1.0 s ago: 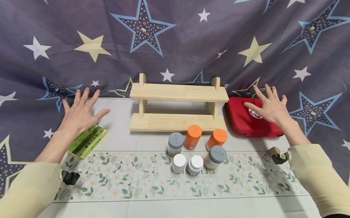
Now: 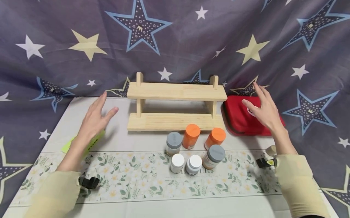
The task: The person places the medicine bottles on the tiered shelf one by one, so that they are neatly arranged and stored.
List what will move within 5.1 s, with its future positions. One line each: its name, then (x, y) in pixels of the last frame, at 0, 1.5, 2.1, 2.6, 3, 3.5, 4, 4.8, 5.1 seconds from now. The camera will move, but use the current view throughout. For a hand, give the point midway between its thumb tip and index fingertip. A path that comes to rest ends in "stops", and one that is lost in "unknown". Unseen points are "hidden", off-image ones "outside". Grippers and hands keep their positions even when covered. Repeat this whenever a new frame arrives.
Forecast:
orange medicine bottle: (215, 139) (215, 139) (215, 139) (215, 138) (215, 138) (216, 135) (218, 125) (211, 99) (200, 90)
left hand: (108, 99) (132, 116) stops
right hand: (245, 92) (225, 115) (218, 130) (215, 134) (215, 134) (216, 131) (218, 119) (211, 91) (201, 81)

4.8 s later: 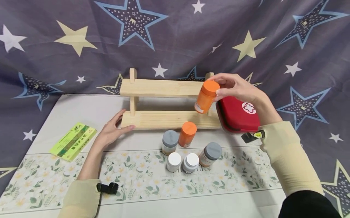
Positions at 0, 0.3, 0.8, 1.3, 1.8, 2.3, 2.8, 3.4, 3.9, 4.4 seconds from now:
orange medicine bottle: (207, 97) (197, 87) (178, 76) (156, 73) (148, 74) stops
right hand: (208, 89) (198, 78) (176, 66) (154, 63) (146, 64) (145, 65) (160, 70) (186, 90) (204, 114) (210, 131)

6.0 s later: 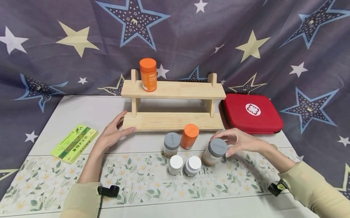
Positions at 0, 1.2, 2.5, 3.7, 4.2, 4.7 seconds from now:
gray-capped medicine bottle: (215, 152) (205, 105) (177, 74) stops
right hand: (214, 147) (204, 97) (175, 66) (184, 65) (195, 80) (192, 104)

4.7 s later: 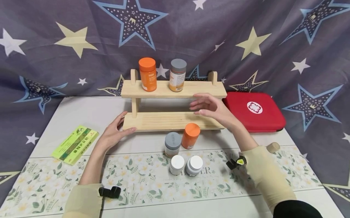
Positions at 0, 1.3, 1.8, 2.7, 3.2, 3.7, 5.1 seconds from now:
orange medicine bottle: (190, 136) (190, 137) (191, 135) (200, 116) (205, 99) (207, 84) (204, 77)
right hand: (193, 104) (189, 131) (189, 131) (199, 109) (204, 91) (207, 75) (204, 69)

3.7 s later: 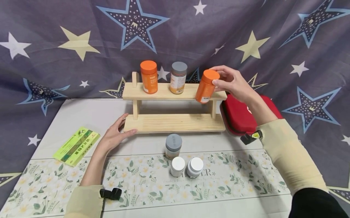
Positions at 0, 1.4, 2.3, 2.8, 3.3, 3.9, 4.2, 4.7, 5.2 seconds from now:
orange medicine bottle: (207, 87) (205, 79) stops
small white bottle with dark label: (195, 168) (195, 168) (195, 168) (195, 168) (195, 168) (195, 168) (195, 167) (198, 163) (203, 145)
right hand: (207, 78) (204, 72) (207, 97) (194, 133) (193, 148) (192, 165) (192, 166) (195, 161) (201, 142)

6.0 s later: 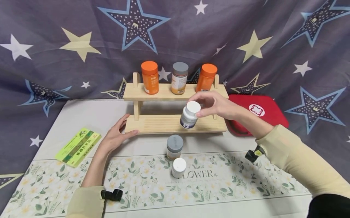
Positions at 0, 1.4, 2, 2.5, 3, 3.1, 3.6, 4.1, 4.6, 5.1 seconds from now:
small white bottle with dark label: (190, 115) (151, 110) (150, 116) stops
right hand: (187, 110) (147, 106) (146, 113) (147, 113) (154, 111) (158, 111) (173, 117) (176, 127) (175, 136) (173, 141)

